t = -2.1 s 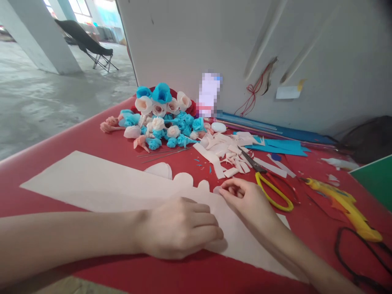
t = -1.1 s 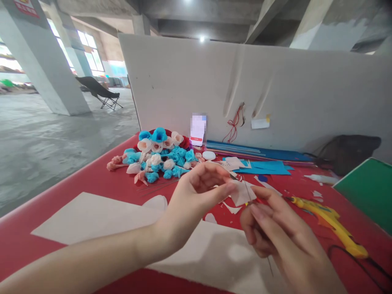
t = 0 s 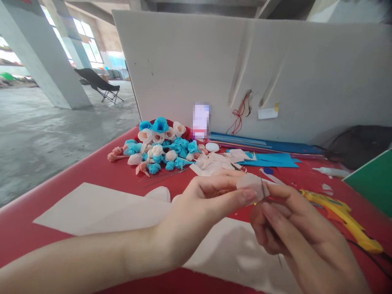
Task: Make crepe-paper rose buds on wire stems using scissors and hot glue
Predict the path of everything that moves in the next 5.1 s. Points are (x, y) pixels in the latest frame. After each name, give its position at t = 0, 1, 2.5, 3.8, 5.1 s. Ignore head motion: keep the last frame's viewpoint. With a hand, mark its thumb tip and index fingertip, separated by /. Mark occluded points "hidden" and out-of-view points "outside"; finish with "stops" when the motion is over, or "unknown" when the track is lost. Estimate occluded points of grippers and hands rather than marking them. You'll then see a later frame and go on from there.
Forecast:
pale pink crepe-paper petal: (253, 187) (253, 189) (244, 201) (231, 195) (232, 200)
thin wire stem: (271, 223) (268, 224) (269, 227) (264, 237) (260, 240)
left hand: (257, 191)/(264, 215) (255, 198)/(275, 230) (250, 188)/(249, 198) (237, 179)/(238, 193) (239, 185)/(241, 196)
right hand: (268, 203)/(251, 196) (263, 203)/(252, 198) (258, 205)/(255, 219) (249, 192)/(247, 208) (259, 185)/(265, 194)

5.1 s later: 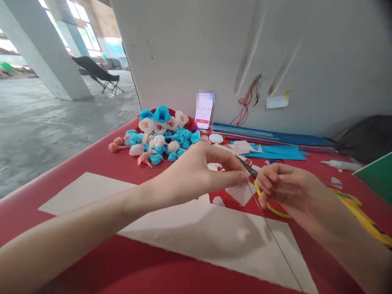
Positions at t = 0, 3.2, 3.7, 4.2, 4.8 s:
thin wire stem: (274, 235) (283, 243) stops
yellow hot glue gun: (353, 207) hidden hidden (374, 195) (377, 195)
left hand: (250, 176)/(251, 187) (253, 182)/(248, 197) (253, 183)/(248, 196) (254, 182)/(245, 195) (251, 182)/(245, 194)

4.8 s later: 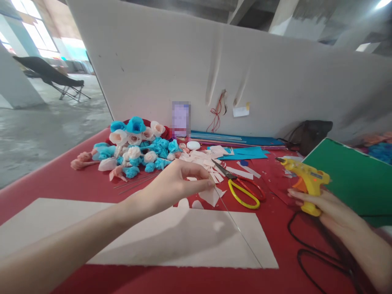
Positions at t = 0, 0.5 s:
yellow hot glue gun: (310, 180) (277, 155)
right hand: (291, 189)/(290, 185) (267, 161)/(265, 162)

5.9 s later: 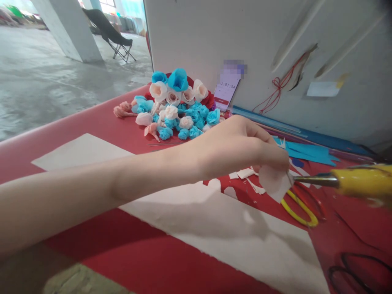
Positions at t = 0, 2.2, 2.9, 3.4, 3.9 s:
pale pink crepe-paper petal: (276, 181) (286, 193) (308, 219) (295, 220) (280, 215)
thin wire stem: hidden (339, 259) (350, 270) (332, 262) (306, 260)
left hand: (286, 163)/(308, 190) (294, 175)/(297, 195) (336, 197)/(323, 211) (327, 203)/(333, 225) (300, 198)/(309, 223)

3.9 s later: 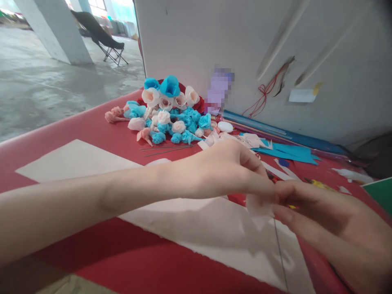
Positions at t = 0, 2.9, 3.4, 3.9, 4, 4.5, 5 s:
pale pink crepe-paper petal: (260, 210) (300, 175) (313, 185) (308, 188) (307, 190) (304, 179) (301, 174)
thin wire stem: (280, 247) (323, 187) (326, 188) (322, 191) (322, 190) (323, 187) (319, 185)
left hand: (274, 194)/(281, 215) (316, 196)/(305, 213) (291, 202)/(315, 205) (292, 197)/(301, 200) (283, 191)/(299, 196) (290, 188)/(295, 196) (301, 187)/(302, 202)
right hand: (272, 210)/(261, 209) (304, 195)/(307, 189) unknown

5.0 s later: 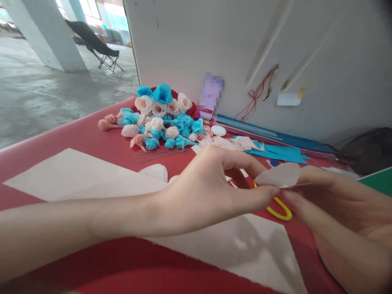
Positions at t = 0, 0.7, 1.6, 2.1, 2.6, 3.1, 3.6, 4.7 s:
pale pink crepe-paper petal: (279, 176) (286, 180) (287, 176) (287, 173) (296, 177) (297, 182) (270, 169) (275, 167)
thin wire stem: (294, 185) (299, 187) (299, 182) (287, 186) (305, 183) (307, 186) hidden (283, 171)
left hand: (277, 188)/(280, 201) (285, 195)/(281, 209) (275, 189)/(286, 196) (287, 197)/(292, 205) (287, 198)/(299, 209) (274, 194)/(290, 196) (256, 182)/(267, 187) (266, 186)/(267, 182)
right hand: (279, 196)/(282, 182) (278, 189)/(282, 187) (284, 185)/(283, 181) (279, 189)/(283, 180) (284, 188)/(293, 176) (279, 187)/(290, 191) (266, 173)/(268, 183) (266, 172)/(268, 178)

